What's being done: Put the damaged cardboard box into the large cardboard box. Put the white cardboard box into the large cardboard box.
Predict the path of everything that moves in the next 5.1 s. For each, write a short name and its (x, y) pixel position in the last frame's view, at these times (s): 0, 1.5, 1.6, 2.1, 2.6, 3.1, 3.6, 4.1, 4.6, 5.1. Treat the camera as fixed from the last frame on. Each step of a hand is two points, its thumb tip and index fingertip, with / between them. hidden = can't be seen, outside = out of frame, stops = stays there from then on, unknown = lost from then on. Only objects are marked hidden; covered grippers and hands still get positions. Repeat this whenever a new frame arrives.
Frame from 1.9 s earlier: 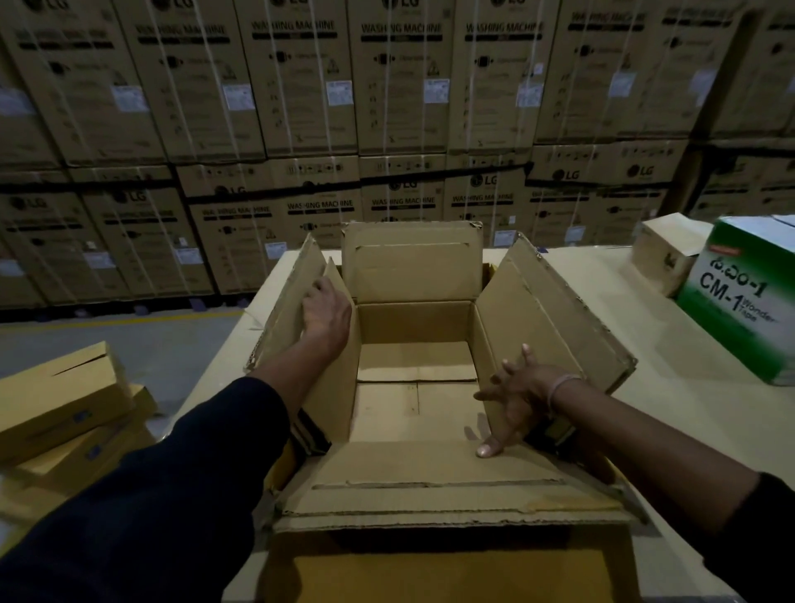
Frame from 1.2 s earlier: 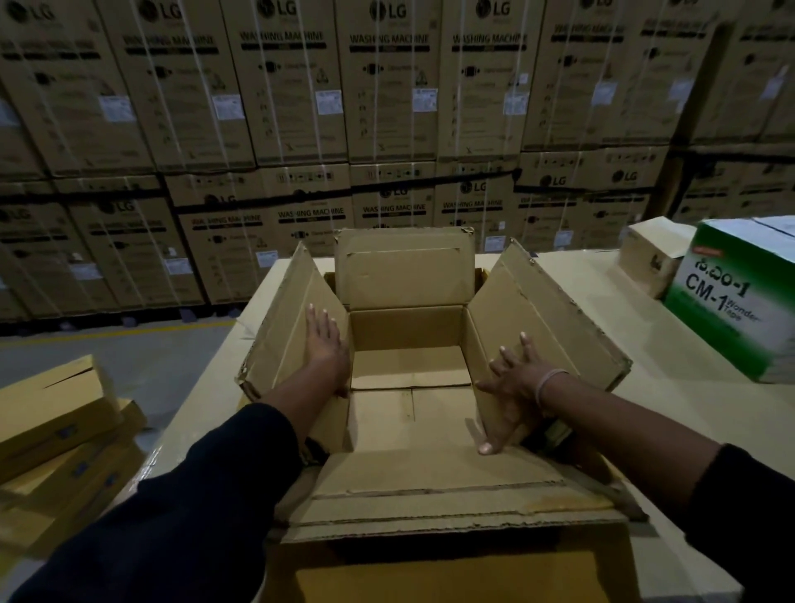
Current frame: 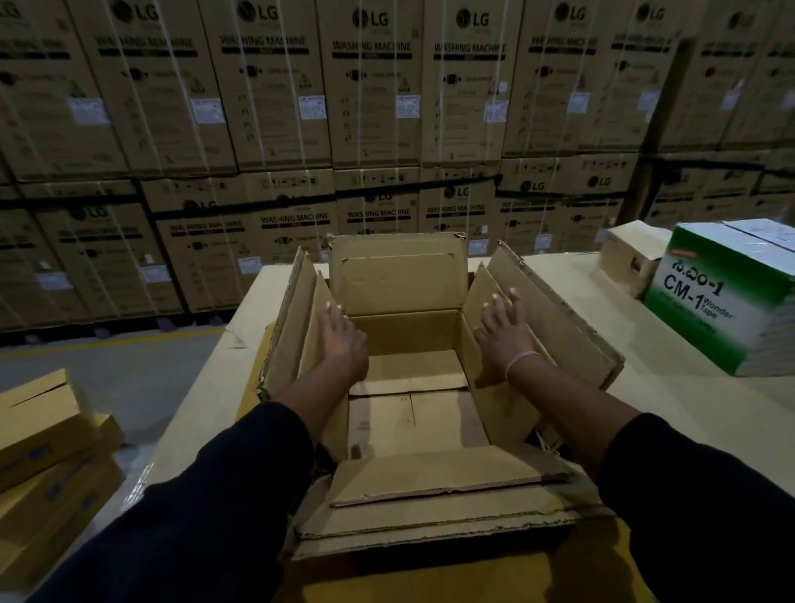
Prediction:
damaged brown cardboard box: (412, 389) (417, 371) stops
white and green cardboard box: (730, 293) (730, 293) (730, 293) (730, 293) (730, 293) (711, 307) (689, 308) (710, 303) (687, 316) (664, 280)
left hand: (362, 368)/(354, 332) (732, 348)/(694, 296) (761, 350)/(722, 299) outside/(770, 281) outside/(784, 256) outside/(786, 238) outside/(760, 253) outside outside outside
right hand: (475, 369)/(479, 322) (768, 353)/(790, 311) outside outside outside outside outside outside outside outside

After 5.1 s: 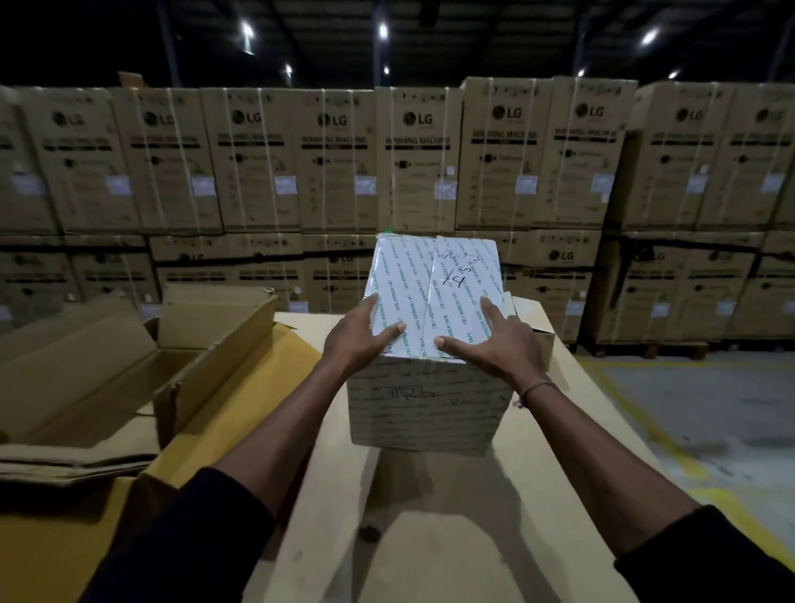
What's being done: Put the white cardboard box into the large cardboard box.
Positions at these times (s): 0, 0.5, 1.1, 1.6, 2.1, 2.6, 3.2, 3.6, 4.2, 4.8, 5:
white and green cardboard box: (431, 342) (379, 286) (313, 215) (213, 189) (105, 220) (97, 292) (119, 353) (121, 376) (130, 377) (126, 376) (134, 377)
left hand: (403, 322)/(374, 290) (340, 273)/(314, 234) (274, 207)/(253, 172) (161, 187)/(145, 153) (34, 207)/(30, 176) (19, 256)/(25, 235) (46, 325)/(53, 303) (42, 360)/(66, 343) (52, 353)/(66, 333) (111, 360)/(129, 364) (117, 354)/(119, 359)
right hand: (437, 336)/(485, 294) (368, 282)/(431, 235) (295, 215)/(355, 177) (177, 195)/(242, 151) (50, 216)/(129, 179) (29, 260)/(116, 236) (51, 327)/(134, 308) (49, 363)/(143, 336) (73, 359)/(134, 336) (176, 313)/(180, 315) (185, 335)/(193, 334)

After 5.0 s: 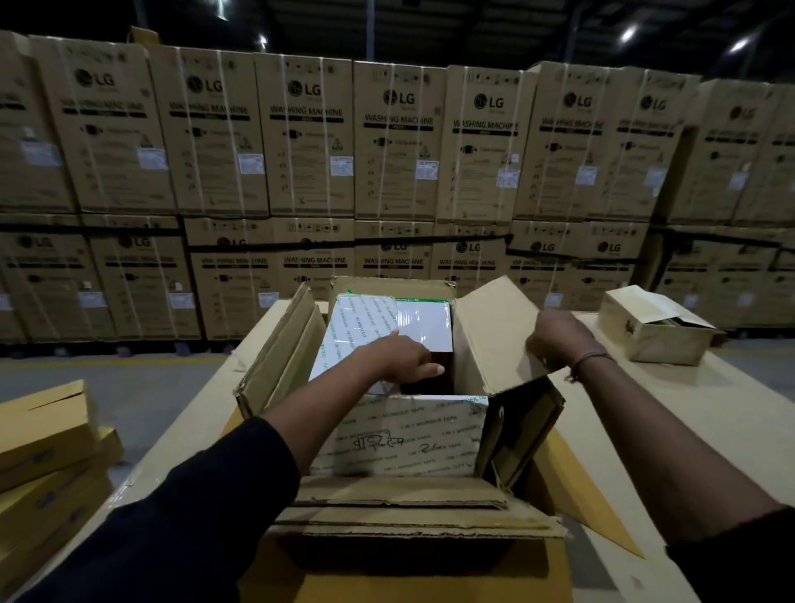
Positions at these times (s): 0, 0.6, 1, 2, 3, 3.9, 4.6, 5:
white and green cardboard box: (400, 388) (398, 389) (399, 389) (396, 414) (396, 409) (394, 407) (394, 389) (396, 395)
left hand: (443, 366)/(417, 370) (361, 327)/(370, 298) (318, 354)/(301, 329) (400, 341)/(416, 311) (370, 323)/(374, 289) (346, 324)/(342, 291) (338, 320)/(335, 293) (338, 334)/(332, 311)
right hand: (542, 343)/(544, 342) (460, 368)/(481, 338) (457, 370)/(480, 333) (463, 357)/(487, 333) (460, 357)/(483, 336) (388, 367)/(407, 410) (437, 293)/(429, 318) (423, 474)/(401, 380)

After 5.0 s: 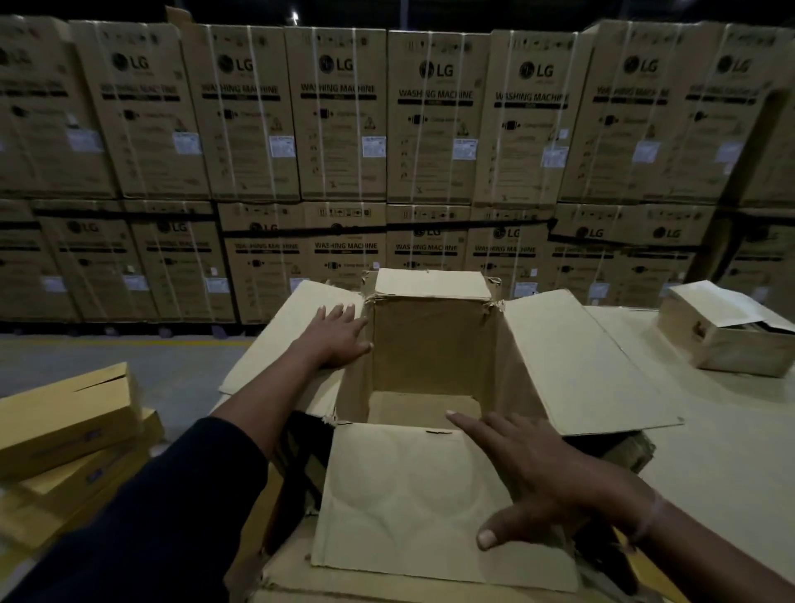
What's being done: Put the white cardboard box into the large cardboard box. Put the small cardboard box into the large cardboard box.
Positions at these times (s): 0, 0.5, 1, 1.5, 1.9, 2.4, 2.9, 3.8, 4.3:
white and green cardboard box: (432, 404) (436, 404) (426, 391) (483, 320) stops
left hand: (371, 341)/(364, 314) (379, 359)/(370, 324) (415, 357)/(401, 316) (693, 380)/(664, 320) outside outside outside/(785, 361) (765, 321)/(741, 309) (768, 338)/(741, 326)
right hand: (477, 541)/(448, 412) (490, 406)/(513, 361) (508, 372)/(536, 339) (775, 402)/(794, 370) outside outside outside (790, 323)/(782, 317) outside/(791, 332)

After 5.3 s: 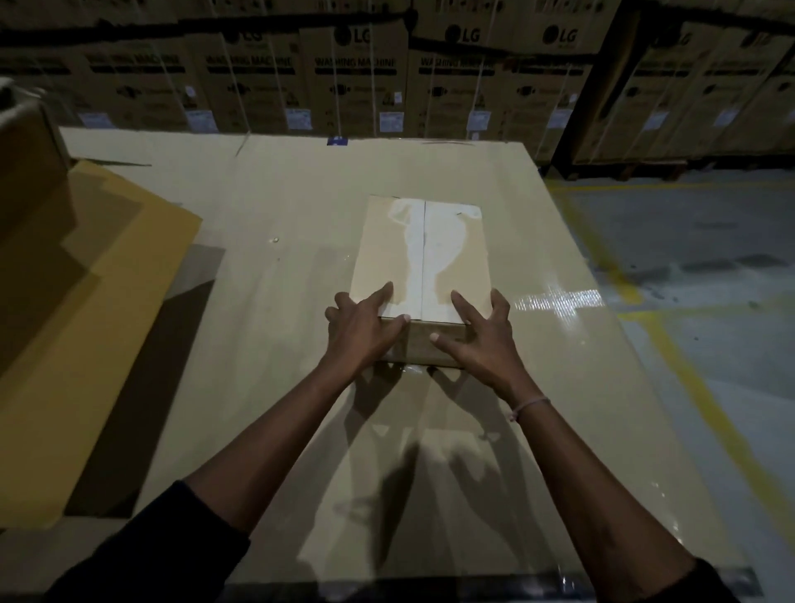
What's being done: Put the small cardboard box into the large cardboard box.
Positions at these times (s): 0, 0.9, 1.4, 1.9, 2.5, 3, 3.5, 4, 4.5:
small brown cardboard box: (422, 280) (375, 322) (308, 324) (58, 251) outside outside outside outside outside
left hand: (405, 316)/(388, 284) (332, 375)/(305, 318) (214, 460)/(165, 340) outside unknown
right hand: (433, 337)/(454, 297) (364, 376)/(413, 322) (263, 492)/(356, 368) outside unknown

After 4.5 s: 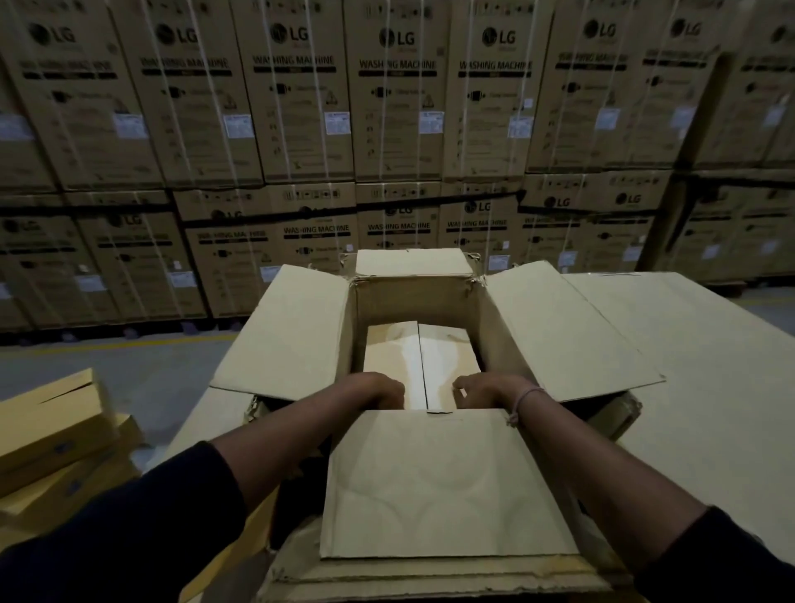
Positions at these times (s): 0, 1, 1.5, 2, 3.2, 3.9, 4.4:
small brown cardboard box: (420, 373) (412, 371) (401, 366) (431, 364) (422, 355) (422, 354) (434, 355)
left hand: (396, 416)/(389, 402) (348, 362)/(360, 354) (361, 374)/(364, 352) (401, 365)/(412, 326) (386, 288)/(372, 284) (404, 298)/(389, 279) (398, 303)/(378, 276)
right hand: (459, 402)/(462, 390) (432, 404)/(425, 366) (412, 384)/(428, 375) (483, 367)/(478, 357) (464, 395)/(487, 386) (471, 398)/(460, 365) (448, 323)/(462, 290)

